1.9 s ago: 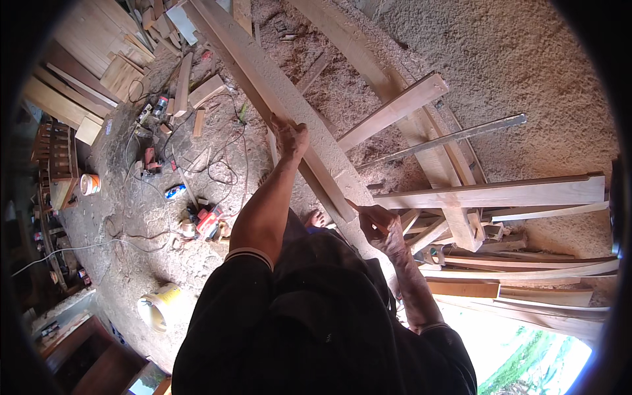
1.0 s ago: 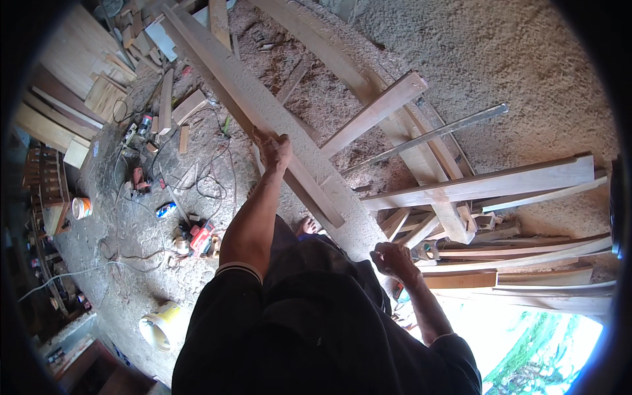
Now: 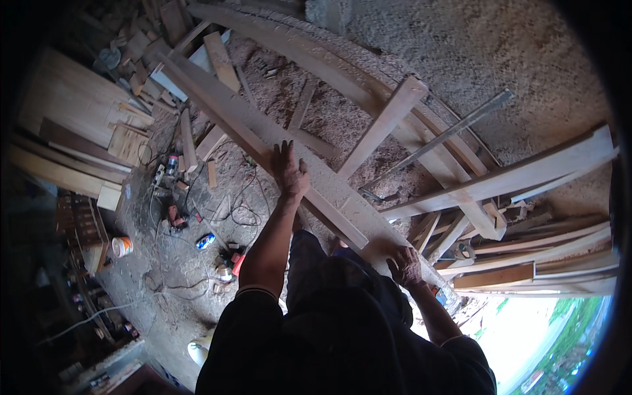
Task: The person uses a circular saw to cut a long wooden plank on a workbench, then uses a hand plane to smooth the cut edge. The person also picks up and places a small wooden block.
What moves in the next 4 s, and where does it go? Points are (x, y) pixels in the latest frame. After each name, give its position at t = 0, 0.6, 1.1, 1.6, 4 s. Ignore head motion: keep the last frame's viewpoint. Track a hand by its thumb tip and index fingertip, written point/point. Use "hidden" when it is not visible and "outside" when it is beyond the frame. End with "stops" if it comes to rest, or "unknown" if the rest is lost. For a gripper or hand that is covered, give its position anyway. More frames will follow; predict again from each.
red and grey circular saw: (175, 218) (175, 218) (175, 218) (175, 218) (160, 237)
left hand: (300, 161)/(289, 141) (272, 270)/(268, 270) (255, 288)/(255, 286) (290, 297)/(294, 297) (232, 292)/(231, 290)
right hand: (389, 262)/(390, 250) (343, 199)/(339, 189) (237, 208)/(232, 204) (215, 219)/(214, 219) (159, 248)/(151, 233)

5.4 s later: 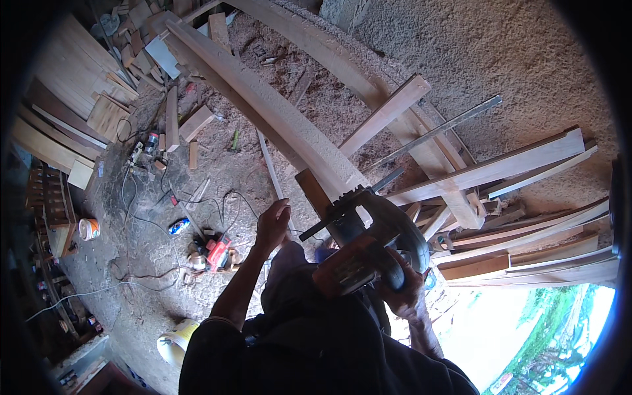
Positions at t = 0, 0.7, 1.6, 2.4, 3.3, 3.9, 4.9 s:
red and grey circular saw: (367, 243) (381, 245) (375, 237) (378, 237) (382, 241) stops
left hand: (287, 209)/(287, 201) (347, 230)/(336, 224) (346, 206)/(351, 219) (353, 225)/(336, 227) (355, 226)/(348, 221) (356, 226)/(347, 221) (352, 225)/(344, 218)
right hand: (379, 283)/(387, 248) (393, 274)/(398, 244) (385, 268)/(391, 238) (389, 266)/(391, 240) (396, 267)/(394, 248) (400, 267)/(401, 254) (395, 268)/(392, 245)

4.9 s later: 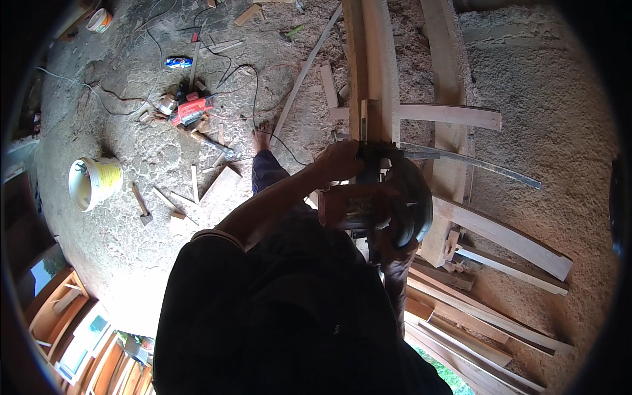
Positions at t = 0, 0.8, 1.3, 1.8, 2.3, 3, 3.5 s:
left hand: (358, 164)/(354, 153) (362, 159)/(348, 148) (350, 156)/(351, 149) (342, 140)/(357, 132) (371, 94)/(392, 93) (380, 122)/(396, 109) (371, 123)/(393, 103)
right hand: (379, 231)/(394, 207) (369, 227)/(389, 202) (367, 227)/(386, 200) (368, 226)/(387, 206) (374, 234)/(384, 223) (374, 232)/(392, 207) (375, 233)/(391, 203)

